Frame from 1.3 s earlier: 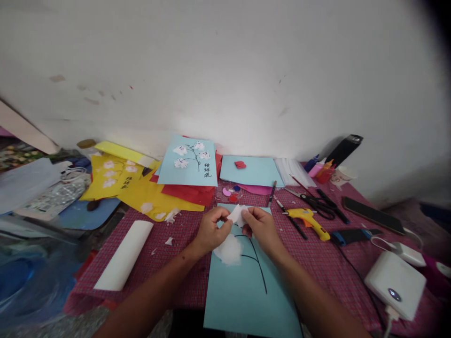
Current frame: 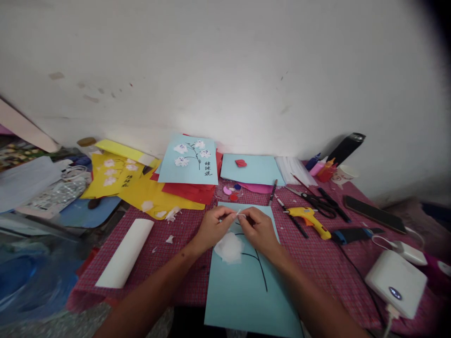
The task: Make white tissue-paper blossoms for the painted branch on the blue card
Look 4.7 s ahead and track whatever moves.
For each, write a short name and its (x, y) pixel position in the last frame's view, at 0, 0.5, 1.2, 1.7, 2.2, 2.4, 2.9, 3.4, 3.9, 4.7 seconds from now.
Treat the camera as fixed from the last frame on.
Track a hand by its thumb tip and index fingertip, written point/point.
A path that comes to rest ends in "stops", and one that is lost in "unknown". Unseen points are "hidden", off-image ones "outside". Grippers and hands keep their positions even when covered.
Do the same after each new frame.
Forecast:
white tissue piece: (237, 215) (235, 216) (237, 214) (238, 215) (236, 217) (236, 216) (236, 216) (238, 215) (238, 216) (227, 206)
left hand: (235, 215)/(237, 217) (232, 215)/(232, 217) (234, 218)/(236, 221) (237, 219)/(238, 217) (233, 214)/(234, 219) (232, 213)/(233, 218) (230, 211)/(232, 216) (235, 217)/(238, 219) (231, 213)/(234, 215) (223, 205)/(223, 208)
right hand: (241, 216)/(239, 220) (243, 212)/(242, 217) (239, 216)/(240, 217) (242, 214)/(241, 219) (242, 215)/(240, 219) (243, 213)/(241, 217) (243, 212)/(242, 218) (242, 213)/(242, 219) (245, 210)/(246, 218) (236, 230)/(235, 230)

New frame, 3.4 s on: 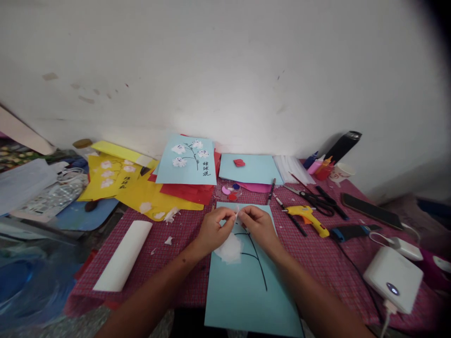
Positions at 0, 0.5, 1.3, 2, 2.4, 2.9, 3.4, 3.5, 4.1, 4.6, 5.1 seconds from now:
white tissue piece: (237, 215) (237, 216) (226, 206) (237, 214) stops
left hand: (234, 217)/(237, 219) (230, 213)/(233, 215) (222, 205)/(222, 208) (235, 217)/(237, 219) (233, 213)/(235, 219) (232, 211)/(233, 222) (238, 219)/(231, 226) (238, 220)/(231, 226) (233, 223)/(230, 227) (234, 223)/(226, 227) (235, 218)/(230, 224)
right hand: (240, 213)/(241, 219) (244, 210)/(245, 218) (235, 230)/(234, 230) (241, 211)/(242, 219) (241, 212)/(240, 221) (246, 212)/(247, 206) (241, 216)/(237, 220) (242, 215)/(238, 222) (237, 219)/(235, 207) (241, 213)/(240, 218) (240, 213)/(239, 218)

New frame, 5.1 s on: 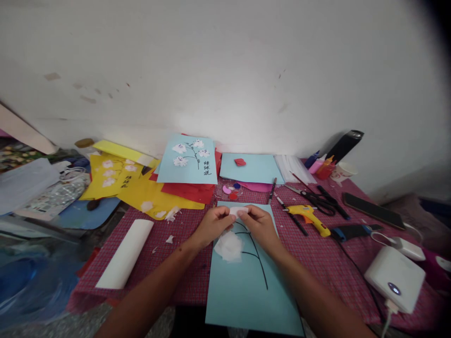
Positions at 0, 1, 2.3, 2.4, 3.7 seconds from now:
left hand: (236, 217)/(231, 223) (234, 219)/(229, 224) (233, 221)/(232, 222) (232, 221)/(232, 221) (220, 248)/(233, 242)
right hand: (241, 212)/(239, 217) (240, 215)/(239, 218) (244, 209)/(244, 215) (247, 208)/(246, 214) (263, 210)/(256, 210)

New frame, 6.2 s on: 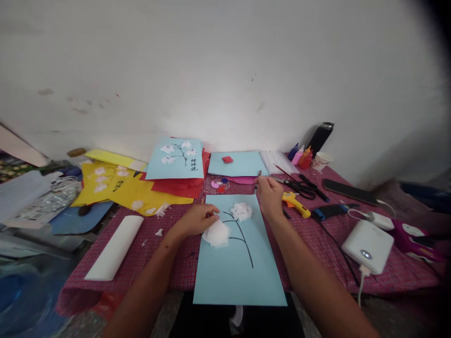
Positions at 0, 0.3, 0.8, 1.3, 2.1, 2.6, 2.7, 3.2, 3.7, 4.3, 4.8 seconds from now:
stack of white tissue petals: (216, 234) (216, 234) (221, 233) (223, 240) (222, 239) (189, 220) (188, 220) (184, 214) (204, 198) (183, 198) (184, 198)
thin wooden stick tool: (204, 199) (204, 199) (204, 199) (204, 199) (204, 199) (204, 199) (204, 199) (204, 199) (204, 199) (193, 219) (196, 206)
left hand: (217, 217)/(220, 216) (218, 223)/(222, 219) (222, 245)/(225, 219) (219, 247)/(225, 232) (219, 244)/(225, 234) (194, 222)/(194, 205) (192, 221)/(192, 205) (190, 214)/(190, 199) (207, 196)/(206, 187) (187, 198)/(188, 186) (187, 199)/(189, 187)

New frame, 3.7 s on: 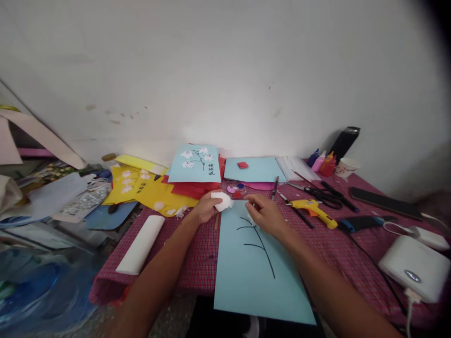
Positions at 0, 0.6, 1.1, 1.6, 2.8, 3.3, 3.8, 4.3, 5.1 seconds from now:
stack of white tissue petals: (221, 201) (198, 200) (198, 202) (199, 206) (201, 210) stops
thin wooden stick tool: (217, 220) (212, 221) (214, 208) hidden hidden (292, 205) (290, 206) (238, 193) (238, 196)
white tissue petal: hidden hidden hidden hidden hidden hidden (201, 204) (219, 201) (228, 208)
left hand: (225, 199)/(223, 190) (206, 200)/(207, 189) (206, 201)/(207, 190) (210, 198)/(211, 192) (200, 205)/(203, 207) (194, 208)/(202, 203) (198, 201)/(199, 206) (219, 197)/(218, 200) (227, 203)/(228, 206)
right hand: (250, 204)/(245, 201) (223, 219)/(218, 219) (218, 222)/(219, 223) (220, 224)/(221, 224) unknown

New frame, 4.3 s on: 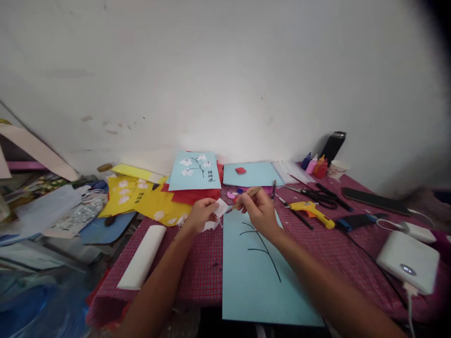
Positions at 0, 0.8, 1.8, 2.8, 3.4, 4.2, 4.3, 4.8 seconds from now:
white tissue petal: (221, 207) (230, 214) (229, 211) (228, 208) (231, 209) stops
left hand: (221, 204)/(220, 206) (230, 209)/(230, 213) (230, 210)/(231, 209) (227, 206)/(226, 205) (231, 209)/(232, 208) (232, 215)/(235, 217) (232, 215)/(235, 217) (235, 218)/(236, 208)

